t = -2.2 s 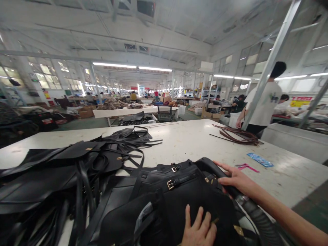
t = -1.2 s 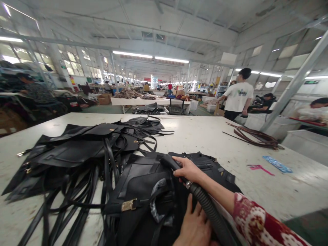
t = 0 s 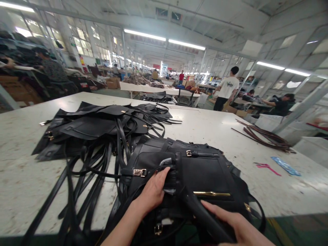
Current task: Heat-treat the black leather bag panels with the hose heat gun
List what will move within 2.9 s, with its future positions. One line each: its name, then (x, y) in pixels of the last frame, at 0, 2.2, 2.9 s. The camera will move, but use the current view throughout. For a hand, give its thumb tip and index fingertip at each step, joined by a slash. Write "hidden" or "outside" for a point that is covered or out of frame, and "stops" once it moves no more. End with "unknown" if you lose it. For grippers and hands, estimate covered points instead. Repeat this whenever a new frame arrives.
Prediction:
black hose heat gun: (205, 217) (238, 213) (202, 183)
black leather bag panel with handle and zipper: (184, 183) (199, 192) (194, 183)
left hand: (160, 190)/(170, 169) (171, 190)/(173, 171) (172, 197)/(168, 170)
right hand: (222, 242)/(199, 201) outside/(231, 197) (209, 203)/(196, 169)

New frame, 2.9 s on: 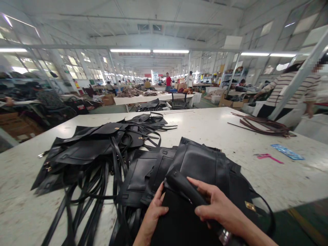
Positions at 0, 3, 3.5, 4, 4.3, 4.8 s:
black hose heat gun: (191, 193) (246, 185) (249, 198) (254, 214) (225, 190) (234, 198)
black leather bag panel with handle and zipper: (190, 191) (185, 187) (182, 191) (181, 191) (180, 191) (183, 192)
left hand: (168, 212)/(164, 182) (164, 182)/(161, 181) (162, 182)/(160, 179) (165, 182)/(161, 181) (164, 184)/(160, 181) (159, 179)/(159, 187)
right hand: (197, 214)/(185, 179) (249, 199)/(242, 173) unknown

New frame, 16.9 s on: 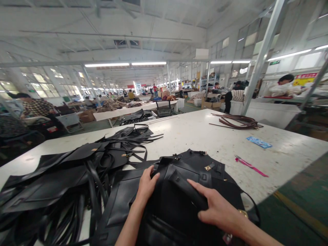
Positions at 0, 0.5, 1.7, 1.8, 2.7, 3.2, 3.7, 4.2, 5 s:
black hose heat gun: (191, 191) (177, 172) (245, 195) (241, 194) (207, 179) (180, 172) (221, 177) (249, 205) (239, 220)
black leather bag panel with handle and zipper: (174, 205) (169, 198) (187, 192) (188, 192) (183, 193) (177, 194) (182, 200) (162, 171) (166, 195)
left hand: (158, 174)/(155, 167) (159, 160)/(159, 163) (210, 192)/(200, 164) (211, 196)/(202, 163) (167, 164)/(161, 159) (159, 162)/(164, 164) (161, 192)/(154, 182) (172, 201)/(188, 189) (187, 221)/(195, 212)
right hand: (204, 217)/(187, 181) (182, 187)/(173, 161) (269, 225)/(237, 182) (263, 220)/(232, 182) (215, 198)/(200, 169) (185, 187)/(173, 163) (229, 198)/(219, 167) (261, 231)/(248, 195) outside/(229, 207)

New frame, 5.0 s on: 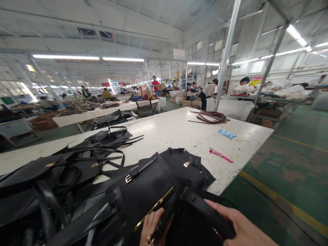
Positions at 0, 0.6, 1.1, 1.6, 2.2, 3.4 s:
black hose heat gun: (208, 213) (184, 204) (189, 208) (173, 197) (186, 206) outside
black leather bag panel with handle and zipper: (141, 205) (136, 205) (132, 213) (126, 227) outside outside
left hand: (165, 226)/(172, 215) (170, 230)/(175, 223) (174, 236)/(175, 227) outside outside outside
right hand: outside/(200, 202) (200, 226)/(174, 200) (207, 229)/(180, 193) (184, 224)/(167, 184) (196, 229)/(181, 193) outside

